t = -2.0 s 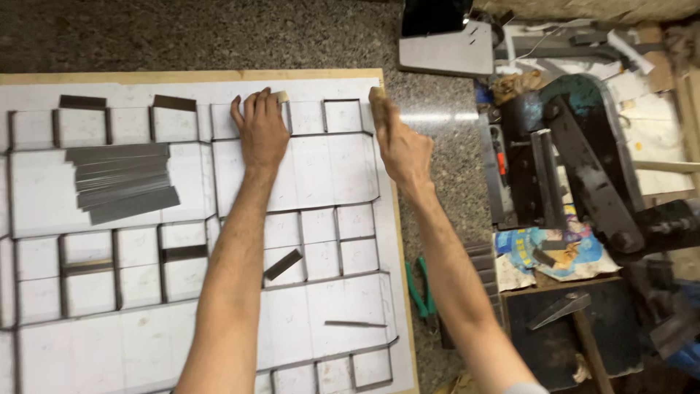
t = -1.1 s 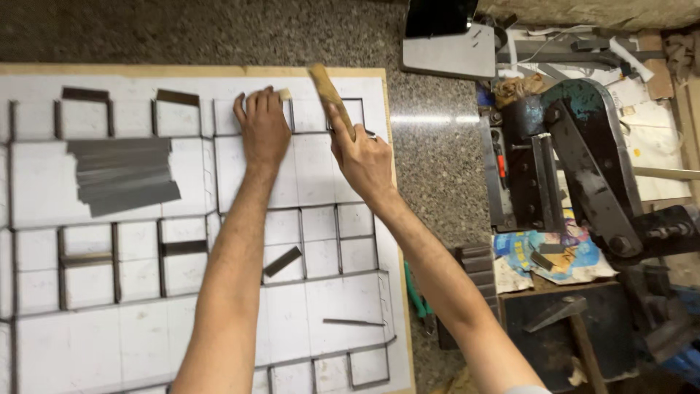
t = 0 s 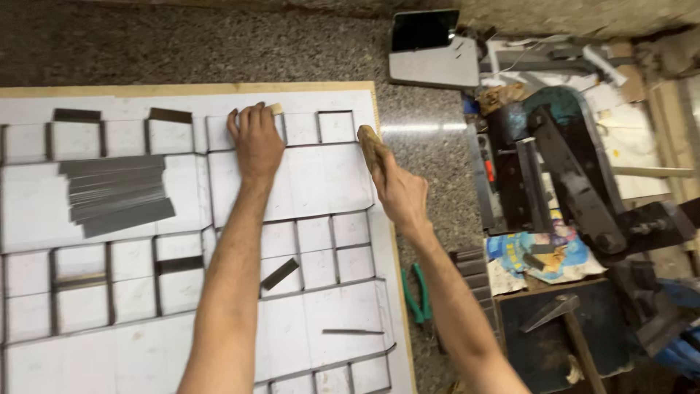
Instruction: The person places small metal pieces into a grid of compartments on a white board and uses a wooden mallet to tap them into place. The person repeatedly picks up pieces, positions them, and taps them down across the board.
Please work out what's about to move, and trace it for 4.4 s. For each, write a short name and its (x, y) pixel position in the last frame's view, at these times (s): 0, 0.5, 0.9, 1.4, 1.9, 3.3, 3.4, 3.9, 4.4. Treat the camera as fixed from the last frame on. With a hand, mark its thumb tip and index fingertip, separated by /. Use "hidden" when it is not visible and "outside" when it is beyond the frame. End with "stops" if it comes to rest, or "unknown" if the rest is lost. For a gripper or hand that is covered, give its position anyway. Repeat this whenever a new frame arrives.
wooden mallet block: (371, 150) (383, 156) (351, 109) (359, 188) (374, 243) (295, 212) (287, 204) (264, 178) (267, 111)
steel hammer with wooden handle: (575, 332) (575, 332) (575, 332) (575, 332) (575, 332) (479, 176) (432, 115) (380, 65) (370, 67)
left hand: (271, 116)/(272, 105) (270, 115)/(269, 101) (271, 114)/(271, 105) (271, 116)/(272, 107) (342, 235)/(357, 203) (292, 224)/(285, 203) (287, 217)/(276, 193) (261, 189)/(251, 172) (271, 124)/(253, 111)
right hand: (377, 160)/(382, 138) (379, 171)/(388, 143) (356, 135)/(361, 106) (382, 195)/(377, 182) (397, 255)/(387, 243) (460, 185)/(473, 178) (418, 128)/(428, 128) (371, 83)/(381, 78) (372, 85)/(375, 75)

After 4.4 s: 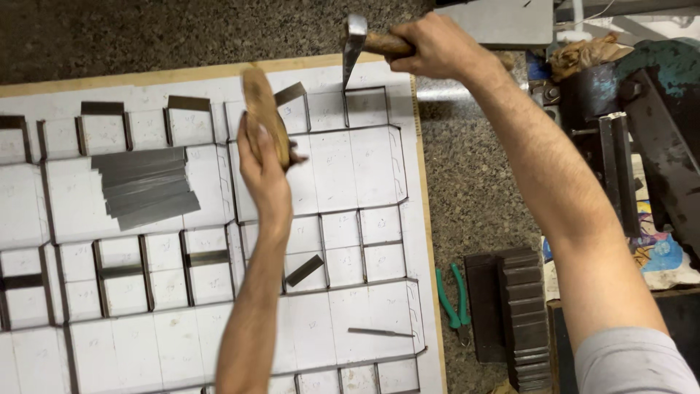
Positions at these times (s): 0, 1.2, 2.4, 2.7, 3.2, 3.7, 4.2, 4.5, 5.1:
wooden mallet block: (266, 116) (293, 200) outside outside outside outside outside outside outside
steel hammer with wooden handle: (392, 45) (488, 193) (527, 271) hidden hidden hidden hidden hidden hidden
left hand: (268, 134)/(253, 115) (285, 223)/(277, 190) outside outside outside outside stops
right hand: (395, 66)/(399, 52) (478, 201)/(486, 184) outside/(430, 393) outside outside outside outside outside outside

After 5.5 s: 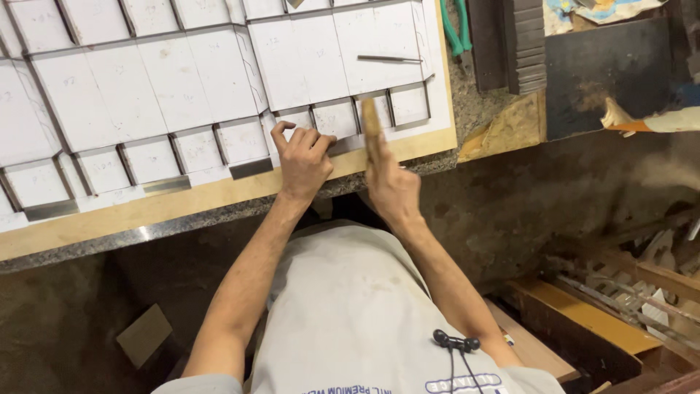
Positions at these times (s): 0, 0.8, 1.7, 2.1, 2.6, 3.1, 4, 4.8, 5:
wooden mallet block: (373, 137) (377, 144) (358, 142) (404, 142) (464, 149) (349, 154) (383, 155) (410, 163) (429, 161)
left hand: (322, 143)/(332, 142) (326, 145)/(336, 141) (322, 148)/(329, 146) (331, 140)/(338, 128) (298, 154)/(286, 139) (291, 159)/(283, 145) (287, 160)/(279, 147) (300, 159)/(293, 147) (326, 158)/(314, 138)
right hand: (380, 164)/(392, 136) (375, 163)/(388, 129) (365, 167)/(374, 133) (391, 180)/(422, 147) (410, 181)/(433, 160) (374, 180)/(377, 144) (367, 186)/(375, 168) (399, 202)/(427, 181) (408, 191)/(442, 168)

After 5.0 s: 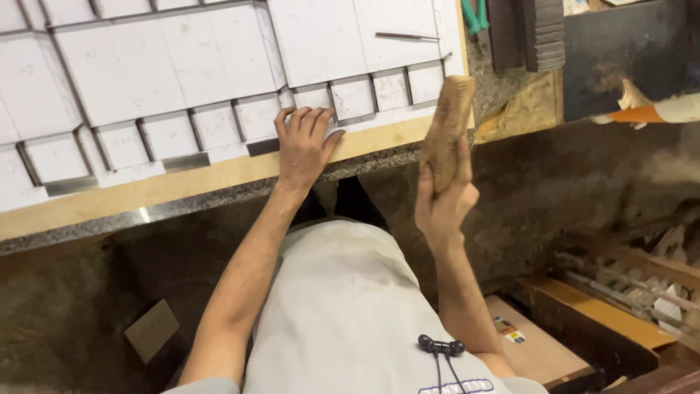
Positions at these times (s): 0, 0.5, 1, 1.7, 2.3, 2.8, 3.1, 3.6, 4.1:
wooden mallet block: (447, 131) (444, 111) (451, 42) (432, 17) outside outside outside outside outside
left hand: (340, 134)/(329, 113) (353, 117)/(351, 102) outside outside outside outside outside outside outside
right hand: (424, 163)/(461, 138) (441, 143)/(463, 114) (458, 72)/(466, 40) (439, 38)/(442, 17) outside outside outside outside outside

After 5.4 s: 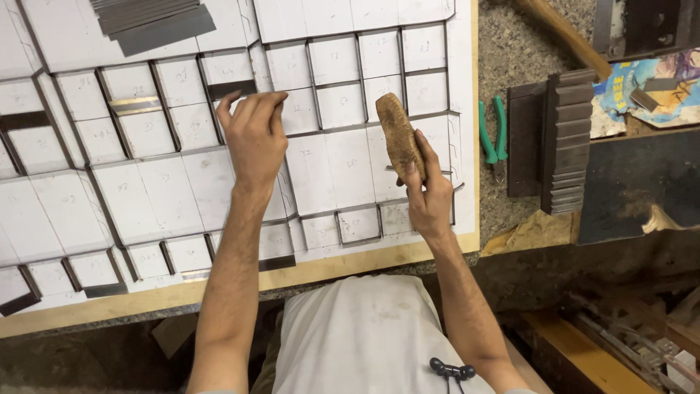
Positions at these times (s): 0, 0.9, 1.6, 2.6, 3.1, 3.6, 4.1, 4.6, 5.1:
wooden mallet block: (400, 138) (412, 112) (412, 152) (401, 137) (412, 144) stops
short metal strip: (338, 83) (345, 79) (337, 78) (343, 71) (351, 74) (352, 74) (380, 120) (425, 165) (389, 134)
left hand: (277, 105)/(283, 98) (327, 76)/(339, 78) (240, 87)/(257, 67) (340, 68)/(344, 69) (340, 65)/(343, 66) (351, 68)/(355, 68) (373, 99)/(370, 92) (400, 178)/(404, 166) (365, 147)/(368, 134)
right hand: (413, 164)/(420, 135) (429, 145)/(434, 114) (427, 176)/(432, 148) (413, 157)/(419, 131) (423, 162)/(428, 136) (420, 164)/(425, 135) (400, 174)/(415, 144) (423, 174)/(440, 149) (416, 157)/(443, 117)

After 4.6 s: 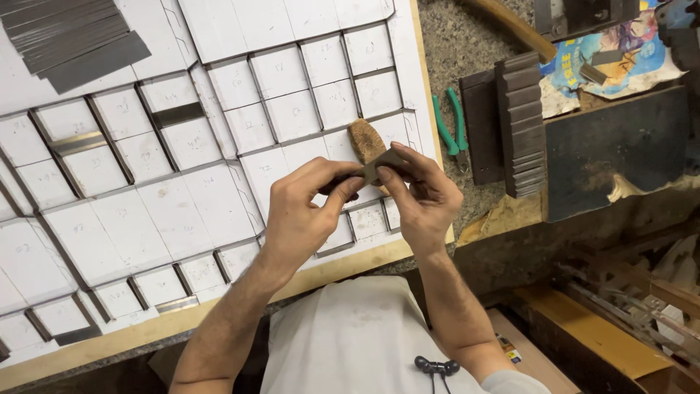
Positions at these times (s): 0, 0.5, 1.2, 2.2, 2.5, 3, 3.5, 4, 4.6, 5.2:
wooden mallet block: (370, 148) (370, 148) (390, 146) (372, 135) (389, 148) (386, 143) (382, 132) (378, 109) (352, 46) outside
short metal strip: (382, 165) (343, 139) (295, 90) stops
left hand: (359, 182)/(362, 169) (323, 154)/(324, 140) (274, 88)/(284, 88) (238, 127)/(239, 117) (284, 94)/(289, 83) (275, 79)/(288, 71) (192, 31)/(190, 20) outside outside outside
right hand: (385, 174)/(397, 147) (377, 157)/(399, 113) (402, 163)/(406, 143) (376, 162)/(390, 132) (389, 173)/(407, 142) (387, 166)/(402, 134) (385, 160)/(400, 127) (382, 135)/(395, 100) (361, 76)/(372, 40) (359, 0)/outside

